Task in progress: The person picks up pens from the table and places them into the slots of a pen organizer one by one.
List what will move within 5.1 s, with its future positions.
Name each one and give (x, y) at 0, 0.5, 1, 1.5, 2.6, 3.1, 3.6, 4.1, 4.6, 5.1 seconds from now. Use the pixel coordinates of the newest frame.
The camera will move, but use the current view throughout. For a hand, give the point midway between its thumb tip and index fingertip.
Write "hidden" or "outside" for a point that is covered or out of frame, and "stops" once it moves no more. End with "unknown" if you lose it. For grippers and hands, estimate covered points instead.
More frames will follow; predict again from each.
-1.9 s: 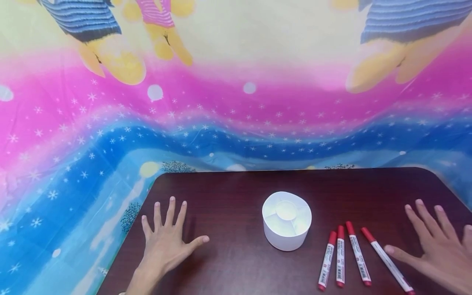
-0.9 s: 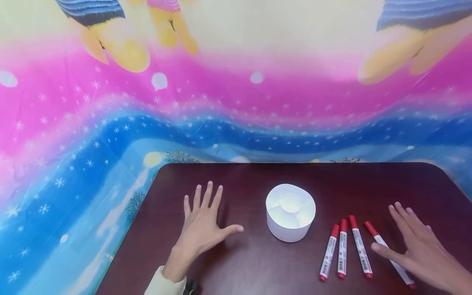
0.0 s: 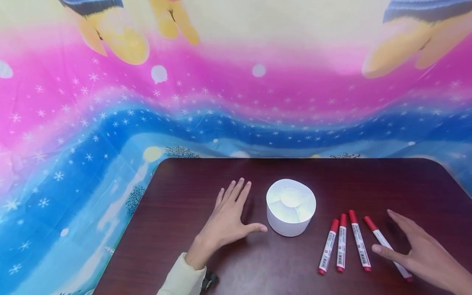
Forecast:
red-capped white marker: (386, 247) (386, 247) (386, 247) (386, 247) (386, 247) (387, 249) (384, 243) (369, 233) (351, 214) (339, 191)
left hand: (261, 204) (272, 206) (274, 207) (276, 205) stops
right hand: (386, 227) (384, 231) (381, 234) (380, 234) (385, 234) (380, 236) (382, 232) (367, 222) (354, 203) (344, 184)

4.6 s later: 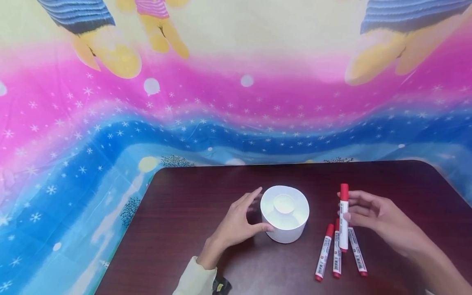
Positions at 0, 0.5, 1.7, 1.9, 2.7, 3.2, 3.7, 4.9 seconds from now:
red-capped white marker: (344, 217) (331, 194) (316, 190) (316, 191) (313, 192) (311, 192) (306, 193) (270, 189)
right hand: (347, 206) (335, 187) (322, 182) (321, 182) (318, 183) (315, 184) (312, 185) (341, 197)

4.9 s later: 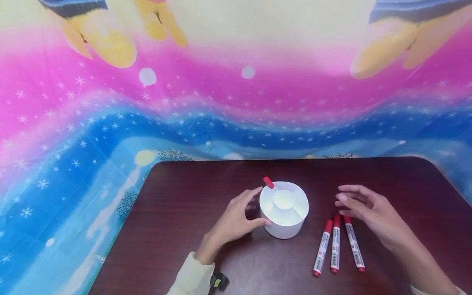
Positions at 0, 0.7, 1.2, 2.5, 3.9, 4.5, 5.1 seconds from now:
red-capped white marker: (354, 243) (354, 243) (354, 243) (355, 241) (342, 217) (333, 210) (324, 201)
right hand: (342, 194) (354, 207) (359, 215) (352, 227) (343, 204) (336, 195) (328, 186)

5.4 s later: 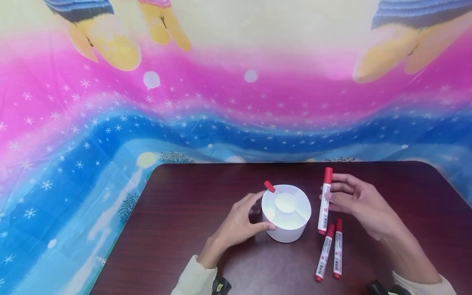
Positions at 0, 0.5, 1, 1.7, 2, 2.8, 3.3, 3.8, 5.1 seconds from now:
red-capped white marker: (325, 201) (324, 196) (320, 192) (315, 184) (316, 185) (313, 187) (308, 189) (305, 188) (273, 191)
right hand: (329, 187) (331, 183) (328, 180) (325, 174) (326, 175) (320, 178) (316, 179) (314, 178) (324, 182)

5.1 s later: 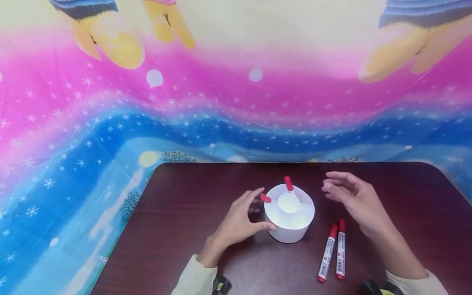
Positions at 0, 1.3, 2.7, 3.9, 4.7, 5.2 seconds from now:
red-capped white marker: (341, 248) (341, 248) (346, 250) (332, 218) (315, 195) (320, 187)
right hand: (328, 182) (354, 221) (346, 233) (335, 204) (319, 183) (325, 177)

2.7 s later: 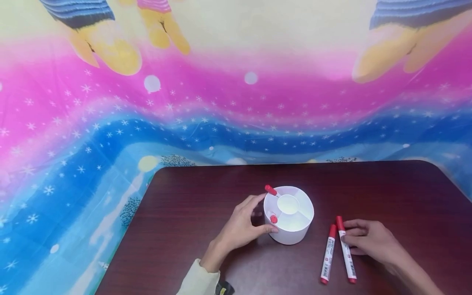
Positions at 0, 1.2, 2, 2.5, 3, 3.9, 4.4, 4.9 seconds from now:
red-capped white marker: (346, 249) (330, 217) (310, 194) (313, 185) (315, 183) (314, 187) (311, 186) (309, 188)
right hand: (346, 233) (334, 204) (317, 183) (323, 177) (327, 175) (323, 179) (320, 180) (317, 181)

